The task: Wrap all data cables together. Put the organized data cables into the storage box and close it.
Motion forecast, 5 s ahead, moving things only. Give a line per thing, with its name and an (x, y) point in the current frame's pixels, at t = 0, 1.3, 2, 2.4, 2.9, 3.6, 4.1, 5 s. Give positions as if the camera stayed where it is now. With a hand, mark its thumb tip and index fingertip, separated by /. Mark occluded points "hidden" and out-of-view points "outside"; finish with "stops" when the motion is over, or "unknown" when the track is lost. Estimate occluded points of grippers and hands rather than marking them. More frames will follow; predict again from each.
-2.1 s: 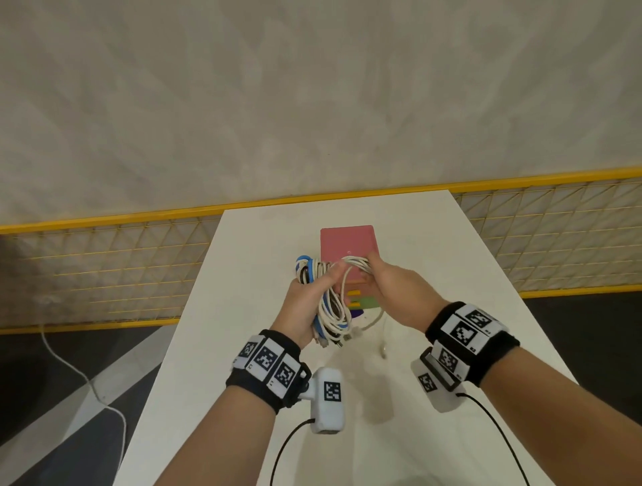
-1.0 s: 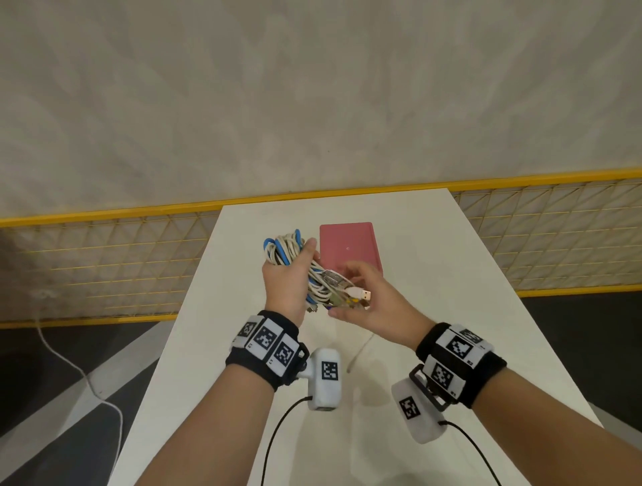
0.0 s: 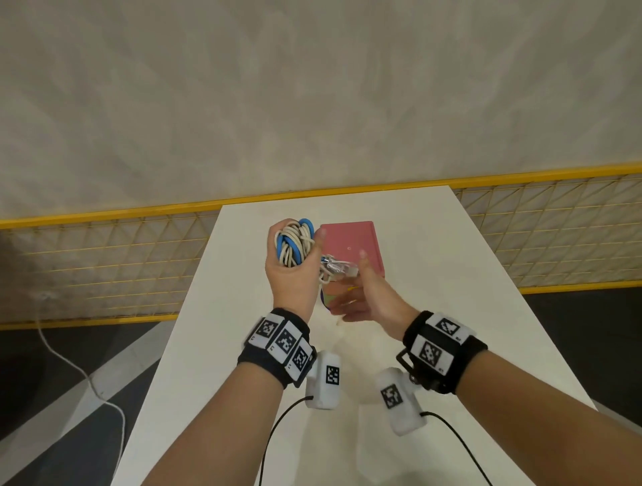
bundle of white and blue data cables: (306, 253) (343, 289) (325, 296) (326, 290) (323, 278) (323, 286) (332, 307) (328, 294)
left hand: (322, 232)/(302, 226) (371, 282)/(365, 273) (345, 291)/(336, 283) (346, 272)/(339, 267) (336, 266)/(329, 265) (332, 273)/(319, 269) (350, 293)/(338, 283) (329, 309)/(330, 259)
right hand: (358, 250)/(332, 287) (364, 226)/(339, 243) (365, 264)/(358, 271) (351, 284)/(332, 268) (350, 320)/(340, 283) (370, 327)/(354, 312) (357, 294)/(349, 282) (368, 317)/(389, 300)

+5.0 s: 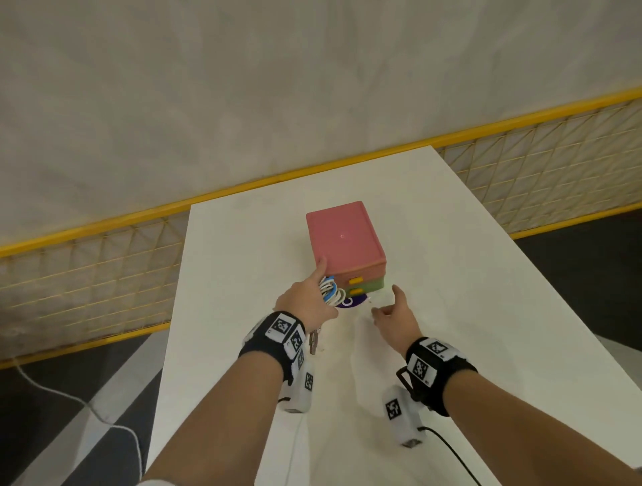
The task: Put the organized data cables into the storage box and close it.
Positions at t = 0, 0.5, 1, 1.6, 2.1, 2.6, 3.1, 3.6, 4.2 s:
bundle of white and blue data cables: (330, 294) (327, 293) (356, 279) (370, 286) (367, 288) (364, 291) (364, 293) (363, 303) (359, 302)
green drawer with yellow handle: (363, 288) (360, 292) (369, 316) (364, 311) stops
left hand: (334, 310)/(325, 254) (325, 309)/(327, 255) (369, 294)/(360, 264) (377, 303)/(374, 308) (364, 300)/(349, 293) (360, 306)/(346, 299) (380, 337)/(348, 311) (359, 318)/(360, 292) (367, 328)/(375, 310)
right hand: (375, 308)/(394, 285) (362, 295)/(376, 282) (387, 307)/(389, 285) (392, 323)/(372, 287) (390, 322)/(367, 288) (393, 323)/(367, 292) (392, 321)/(369, 298) (388, 323)/(374, 315) (394, 323)/(372, 292)

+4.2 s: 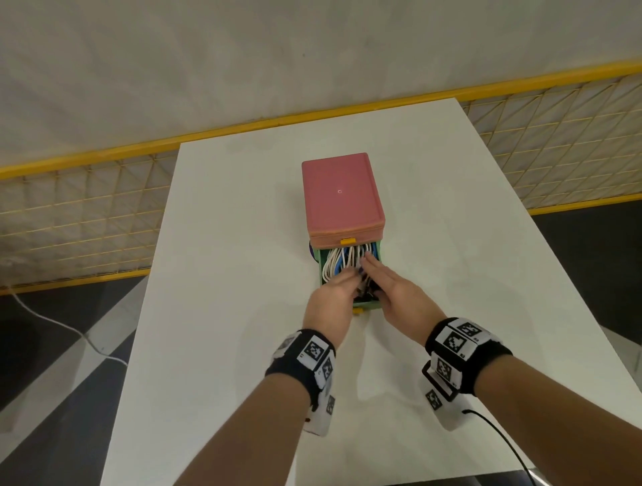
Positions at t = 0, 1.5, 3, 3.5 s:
bundle of white and blue data cables: (349, 265) (345, 261) (355, 252) hidden
green drawer with yellow handle: (352, 284) (347, 275) (354, 258) (346, 244)
left hand: (354, 293)/(365, 274) (341, 261)/(331, 212) (332, 251)/(333, 215) (317, 243)/(333, 208)
right hand: (384, 291)/(365, 256) (368, 286)/(357, 263) (343, 277)/(381, 217) (348, 248)/(384, 185)

